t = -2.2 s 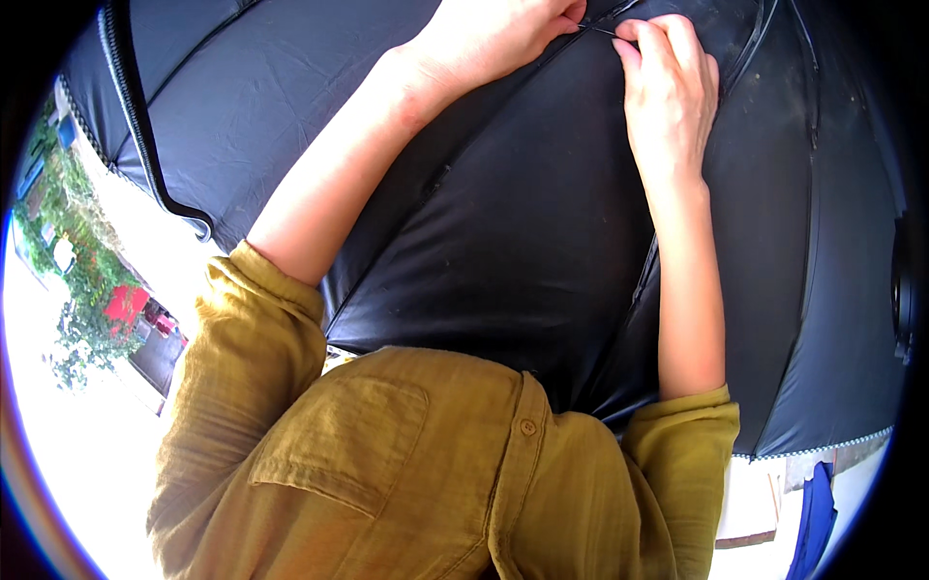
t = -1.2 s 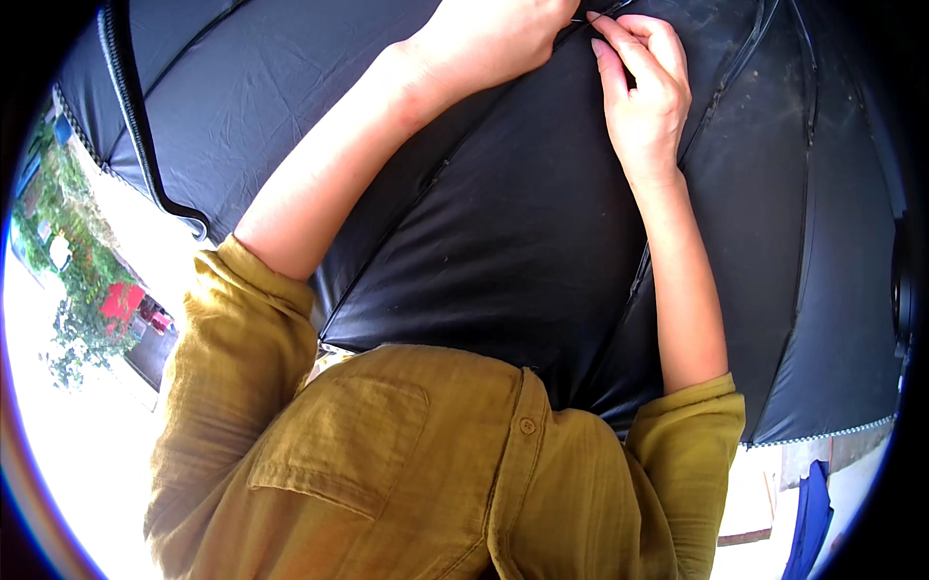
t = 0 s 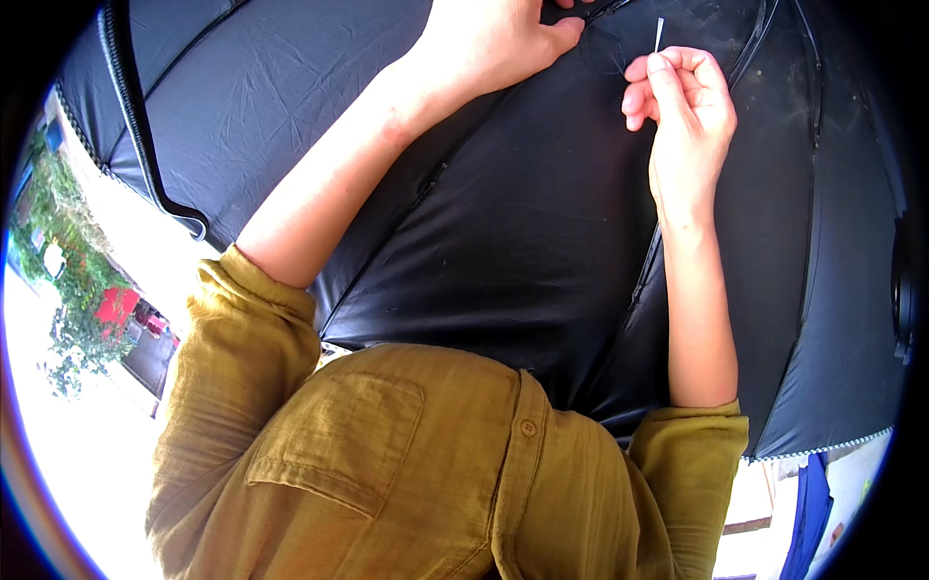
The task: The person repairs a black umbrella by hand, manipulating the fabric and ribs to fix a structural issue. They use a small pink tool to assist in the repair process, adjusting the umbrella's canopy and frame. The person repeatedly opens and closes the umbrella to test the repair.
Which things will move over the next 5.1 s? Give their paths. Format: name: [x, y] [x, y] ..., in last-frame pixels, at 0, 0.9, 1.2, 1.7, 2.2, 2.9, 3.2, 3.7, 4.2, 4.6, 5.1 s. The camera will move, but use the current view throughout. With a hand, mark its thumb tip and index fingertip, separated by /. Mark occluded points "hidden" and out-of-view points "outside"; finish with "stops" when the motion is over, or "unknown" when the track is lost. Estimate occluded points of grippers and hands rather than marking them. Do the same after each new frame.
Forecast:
black umbrella: [544, 181] [557, 193] [550, 188] [541, 170] [540, 137] [585, 109] [592, 92] [618, 48] [679, 28] [701, 38] [692, 28]
sewing needle with thread: [659, 35] [701, 23] [676, 7] [577, 39] [595, 36] [829, 118] [760, 111] [698, 128] [616, 60] outside outside
left hand: [571, 17]/outside [594, 42]/[603, 28] [588, 50]/[598, 35] [565, 27]/[575, 16] [540, 17]/outside [532, 15]/outside [531, 11]/outside [539, 7]/outside [555, 24]/[552, 31] outside outside
right hand: [650, 56]/[645, 57] [701, 40]/[691, 35] [681, 24]/[687, 29] [607, 34]/[602, 24] [611, 41]/[607, 30] [807, 126]/[806, 111] [755, 124]/[752, 127] [699, 138]/[699, 148] [623, 65]/[619, 65] outside outside

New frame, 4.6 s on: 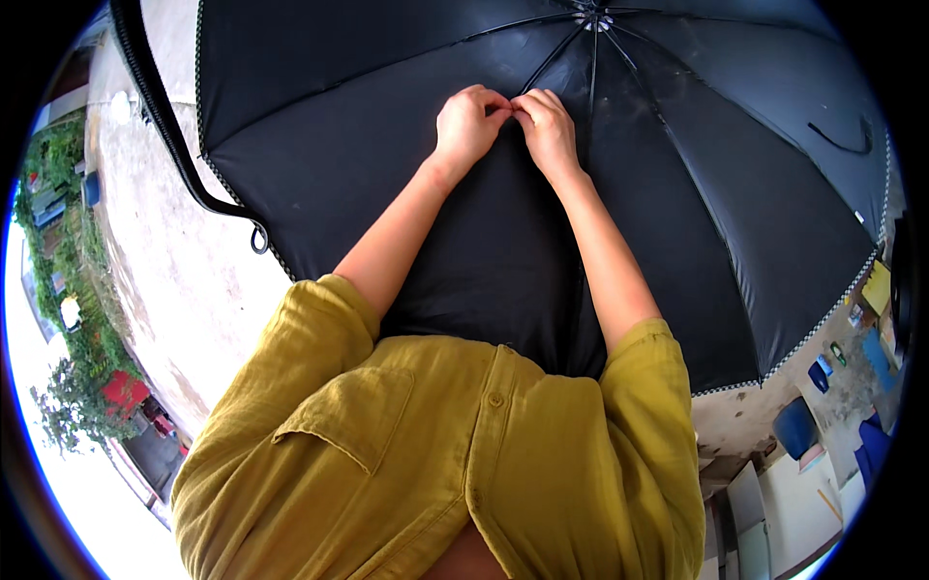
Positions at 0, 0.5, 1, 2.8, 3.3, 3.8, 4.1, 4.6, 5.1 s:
black umbrella: [581, 109] [583, 105] [560, 131] [578, 113] [589, 121] stops
sewing needle with thread: [512, 107] [515, 97] [580, 95] hidden hidden hidden hidden hidden hidden
left hand: [507, 111]/[504, 108] [511, 99]/[509, 104] [502, 100]/[502, 100] [506, 109]/[510, 101] [495, 89]/[492, 89] [511, 98]/[507, 93] [511, 91]/[507, 91] [505, 95]/[504, 95] [499, 94]/[500, 92]
right hand: [517, 110]/[518, 104] [512, 107]/[516, 92] [569, 94]/[569, 92] [518, 117]/[521, 117] [518, 115]/[526, 117] [531, 119]/[533, 116] [532, 120]/[534, 116] [534, 127]/[536, 123] [538, 136]/[536, 130]

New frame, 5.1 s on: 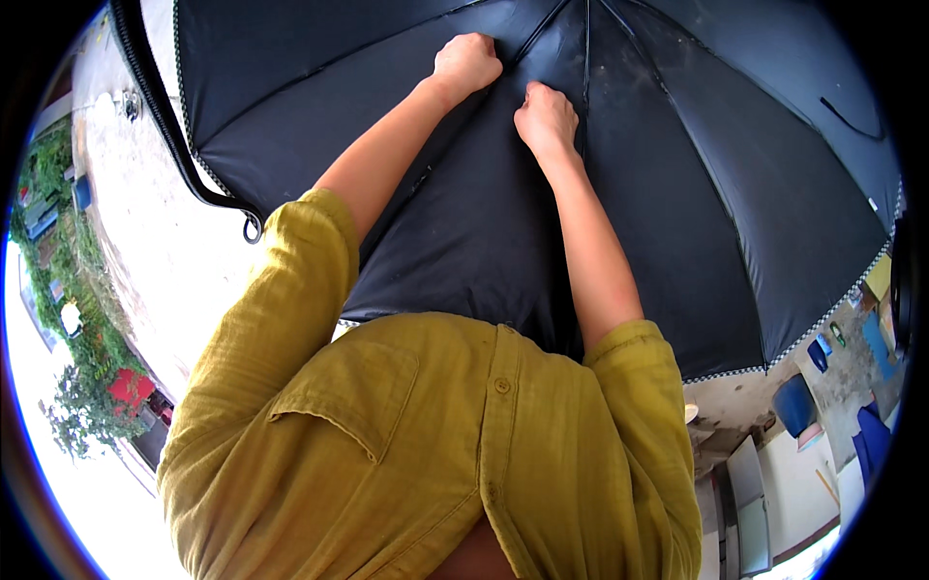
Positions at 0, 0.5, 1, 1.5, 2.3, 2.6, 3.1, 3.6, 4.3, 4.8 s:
left hand: [489, 63]/[491, 61] [492, 69]/[490, 65] [496, 75]/[489, 66] [499, 77]/[492, 67] [516, 95]/[529, 108] [472, 74]/[478, 75] [450, 42]/[462, 42] [442, 46]/[457, 48] [461, 77]/[465, 70] [485, 87]/[488, 92]
right hand: [533, 106]/[530, 100] [535, 106]/[533, 98] [537, 108]/[534, 99] [550, 116]/[547, 110] [515, 164]/[515, 144] [758, 386]/[783, 382] [690, 182]/[713, 185] [712, 251]/[719, 244] [705, 325]/[704, 308] [548, 111]/[570, 109]

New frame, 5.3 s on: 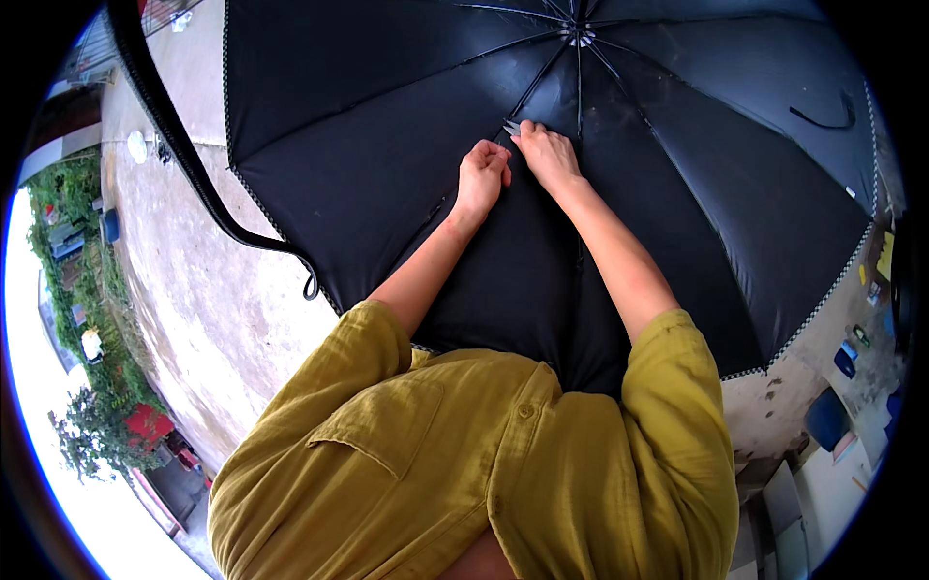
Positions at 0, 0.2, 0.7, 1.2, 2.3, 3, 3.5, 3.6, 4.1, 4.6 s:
black umbrella: [566, 109] [566, 109] [566, 109] [566, 109] [566, 109] [566, 109] [591, 91] [599, 89] [681, 59] hidden
small pink thread snips: [514, 129] [512, 128] [544, 144] [672, 307] hidden hidden hidden hidden hidden hidden
left hand: [504, 148]/[509, 156] [504, 147]/[508, 155] [520, 164]/[521, 171] [654, 289]/[664, 300] [523, 229]/[529, 220] [443, 180]/[438, 126] unknown
right hand: [513, 136]/[530, 134] [513, 134]/[528, 134] [526, 150]/[534, 149] [663, 299]/[666, 297] [744, 286]/[740, 285] [696, 289]/[696, 289] [716, 290]/[722, 289] [738, 317]/[744, 317] unknown

